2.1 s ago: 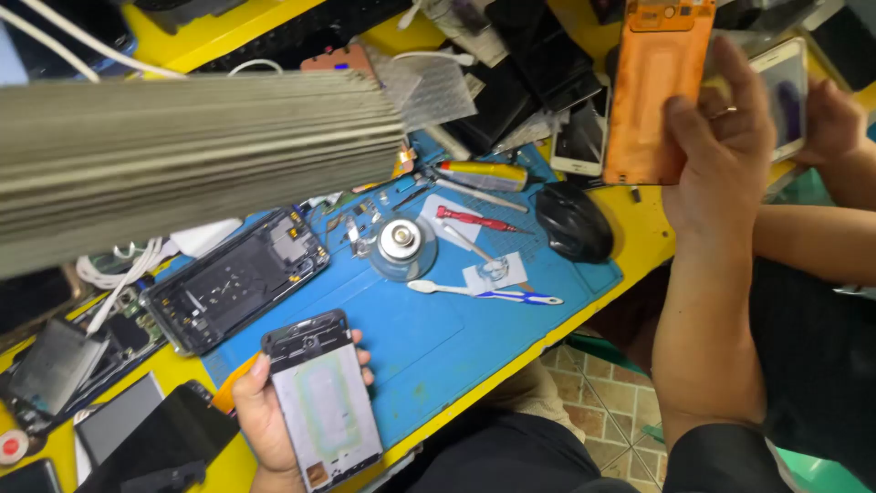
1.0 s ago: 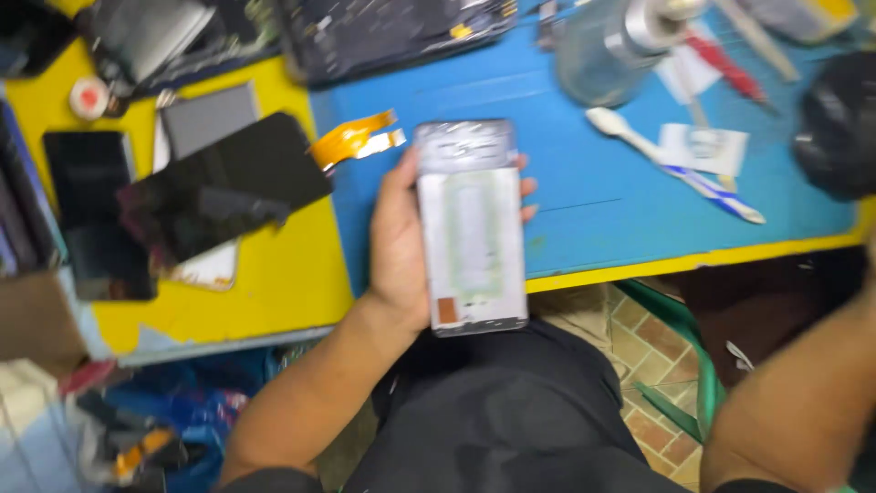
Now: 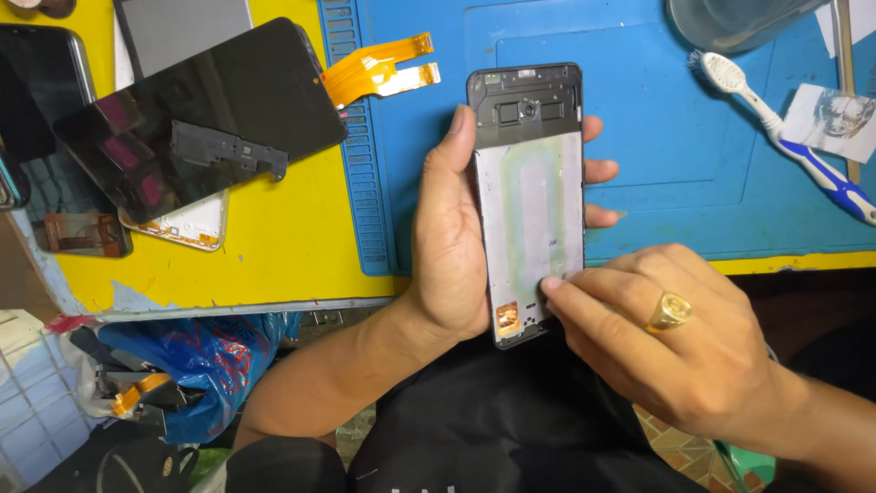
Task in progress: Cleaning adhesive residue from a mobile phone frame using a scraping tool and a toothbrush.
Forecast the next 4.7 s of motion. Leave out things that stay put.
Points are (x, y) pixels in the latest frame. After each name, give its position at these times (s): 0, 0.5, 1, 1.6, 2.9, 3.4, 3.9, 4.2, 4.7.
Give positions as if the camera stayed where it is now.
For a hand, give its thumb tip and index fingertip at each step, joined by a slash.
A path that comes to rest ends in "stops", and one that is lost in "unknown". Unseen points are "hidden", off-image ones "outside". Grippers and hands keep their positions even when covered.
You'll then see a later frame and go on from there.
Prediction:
phone frame with silver plate: (530, 203) (528, 212) (565, 259) (546, 255) (568, 298) (543, 273) (520, 272) (518, 272) (530, 278)
greenish clear adhesive film: (532, 219) (528, 226) (560, 276) (538, 279) (597, 258) (558, 246) (527, 254) (531, 240) (541, 253)
left hand: (459, 114)/(583, 111) (455, 134)/(603, 145) (550, 194)/(616, 177) (551, 169)/(574, 161) (566, 425)/(533, 200) (543, 365)/(511, 270) (557, 393)/(507, 261) (550, 395)/(498, 254) (552, 405)/(516, 283)
right hand: (568, 314)/(555, 277) (576, 341)/(563, 273) (604, 259)/(578, 216) (576, 219)/(567, 200) (567, 358)/(571, 310) (556, 329)/(559, 304) (530, 300)/(548, 290) (564, 285)/(548, 251) (545, 325)/(542, 306)

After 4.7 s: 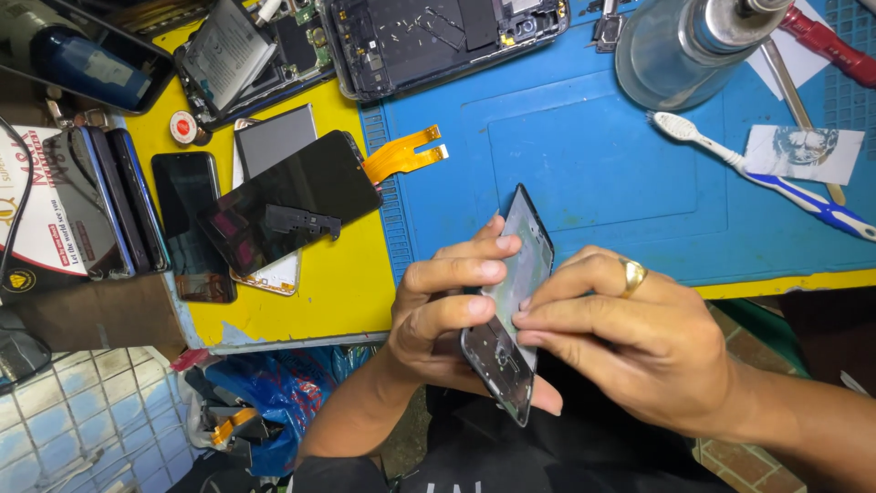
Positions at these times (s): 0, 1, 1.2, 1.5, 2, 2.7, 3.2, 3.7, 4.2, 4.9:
phone frame with silver plate: (509, 304) (505, 305) (513, 306) (519, 306) (518, 307) (512, 307) (504, 309) (489, 289) (506, 299) (498, 285)
greenish clear adhesive film: (517, 285) (514, 296) (521, 292) (526, 298) (526, 299) (544, 268) (549, 246) (561, 262) (544, 256) (588, 262)
left hand: (546, 412)/(483, 305) (545, 406)/(481, 302) (550, 413)/(490, 305) (567, 388)/(501, 306) (562, 384)/(500, 306) (553, 383)/(489, 310) (546, 390)/(480, 314) (558, 325)/(491, 246) (571, 347)/(528, 255) (574, 341)/(508, 241)
right hand: (527, 342)/(522, 326) (535, 344)/(527, 282) (530, 344)/(530, 323) (549, 319)/(540, 330) (562, 275)/(548, 296) (579, 241)/(579, 251) (597, 212)/(598, 216) (601, 257)/(589, 242) (536, 276)/(544, 241) (607, 266)/(592, 246)

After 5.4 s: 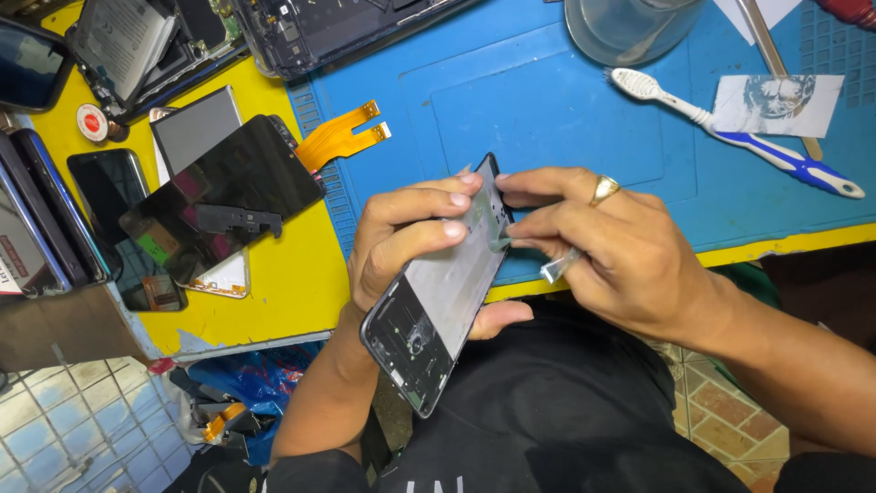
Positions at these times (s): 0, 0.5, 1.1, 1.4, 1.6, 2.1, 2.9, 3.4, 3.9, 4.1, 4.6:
phone frame with silver plate: (441, 288) (444, 284) (450, 293) (452, 298) (457, 302) (459, 308) (381, 236) (442, 264) (490, 288) (489, 298) (496, 296)
greenish clear adhesive film: (550, 263) (549, 220) (564, 232) (564, 268) (560, 292) (557, 326) (668, 364) (693, 376) hidden hidden hidden
left hand: (530, 321)/(456, 233) (523, 314)/(459, 233) (532, 318)/(468, 246) (529, 320)/(468, 255) (532, 318)/(473, 260) (515, 325)/(479, 265) (276, 284)/(431, 125) (335, 278)/(522, 179) (386, 286)/(562, 212) (399, 318)/(545, 207) (426, 380)/(537, 217)
right hand: (545, 224)/(522, 230) (561, 183)/(540, 194) (581, 178)/(561, 189) (572, 224)/(558, 226) (540, 268)/(560, 260) (534, 321)/(560, 293) (722, 327)/(718, 347) (727, 329)/(708, 357) (687, 328)/(676, 309) (518, 356)/(540, 307) (513, 421)/(489, 363)

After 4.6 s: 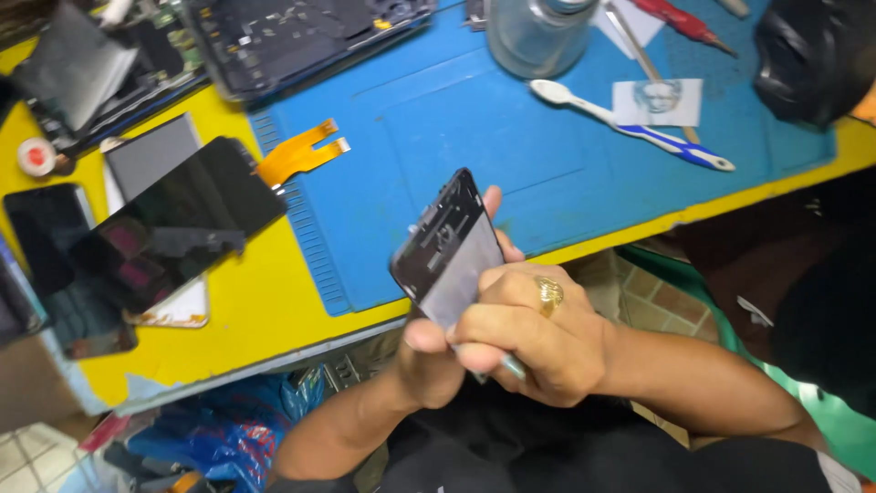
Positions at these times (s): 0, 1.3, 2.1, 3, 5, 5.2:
phone frame with silver plate: (458, 267) (420, 257) (456, 147) (503, 231) (473, 219) (468, 223)
metal scraping knife: (732, 7) (732, 7) (732, 7) hidden hidden (558, 252)
left hand: (405, 336)/(486, 204) (334, 240)/(456, 195) (382, 140)/(400, 126) (450, 310)/(411, 215) (438, 305)/(397, 216) (434, 304)/(395, 221)
right hand: (487, 363)/(460, 326) (605, 247)/(621, 269) (537, 189)/(446, 159) (546, 281)/(520, 215) unknown

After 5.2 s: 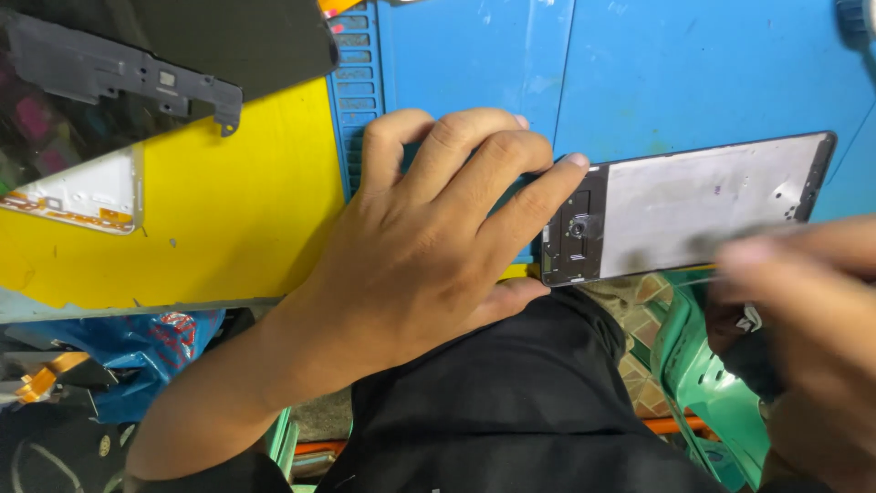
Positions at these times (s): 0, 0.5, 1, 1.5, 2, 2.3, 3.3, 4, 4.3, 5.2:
phone frame with silver plate: (684, 210) (662, 205) (654, 197) (666, 192) (671, 187) (673, 186) (677, 180) (667, 182) (672, 178) (665, 172)
metal scraping knife: (746, 274) (625, 266) (626, 264) (618, 259) (620, 256) (622, 252) (636, 240) (640, 240) (644, 231) (651, 217)
left hand: (535, 289)/(569, 168) (532, 242)/(547, 165) (534, 204)/(548, 163) (540, 224)/(556, 163) (537, 232)/(557, 162) (539, 233)/(558, 161) (541, 248)/(555, 160) (537, 249)/(545, 167) (534, 242)/(546, 168) (519, 219)/(542, 176)
right hand: (764, 296)/(726, 268) (600, 275)/(585, 254) (597, 277)/(591, 255) (602, 262)/(591, 253) (603, 267)/(593, 252) (604, 263)/(596, 249) (612, 249)/(601, 226) (611, 237)/(604, 219) (606, 221)/(603, 208) (604, 200)/(599, 185)

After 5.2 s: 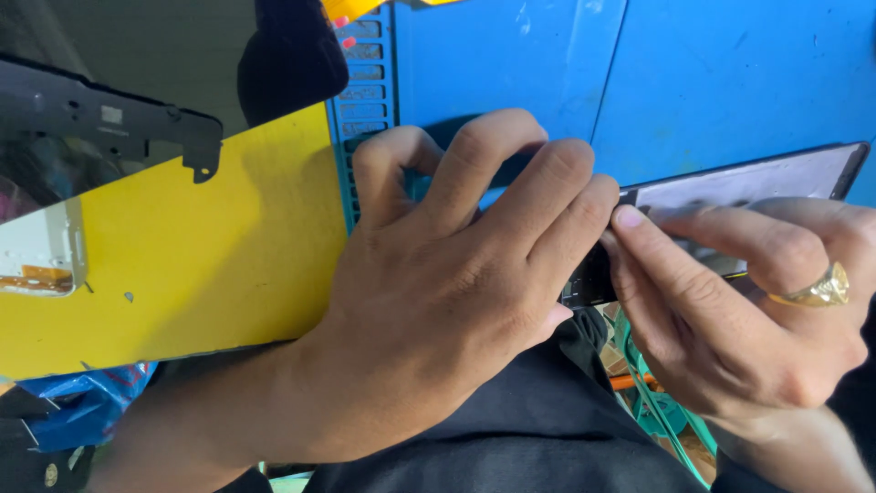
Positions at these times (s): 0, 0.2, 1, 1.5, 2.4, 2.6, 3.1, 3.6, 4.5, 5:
phone frame with silver plate: (714, 208) (716, 211) (757, 245) (749, 250) (747, 204) (749, 185) (715, 170) (703, 176) (713, 184) (718, 177)
metal scraping knife: (677, 242) (683, 229) (695, 337) outside (813, 119) (747, 148) (783, 136) (783, 131) (782, 149) (772, 156)
left hand: (532, 242)/(574, 209) (532, 254)/(574, 209) (651, 367)/(621, 336) (656, 270)/(608, 275) (659, 330)/(650, 317) (648, 336)/(640, 251) (634, 321)/(628, 240) (626, 319)/(627, 243) (632, 320)/(624, 245) (636, 328)/(622, 244)
right hand: (626, 223)/(622, 208) (625, 208)/(623, 195) (648, 333)/(655, 321) (811, 179)/(853, 158) (835, 151)/outside (743, 125)/(735, 98) (709, 100)/(702, 89) (714, 89)/(699, 76) (703, 109)/(694, 103) (693, 115)/(685, 104)

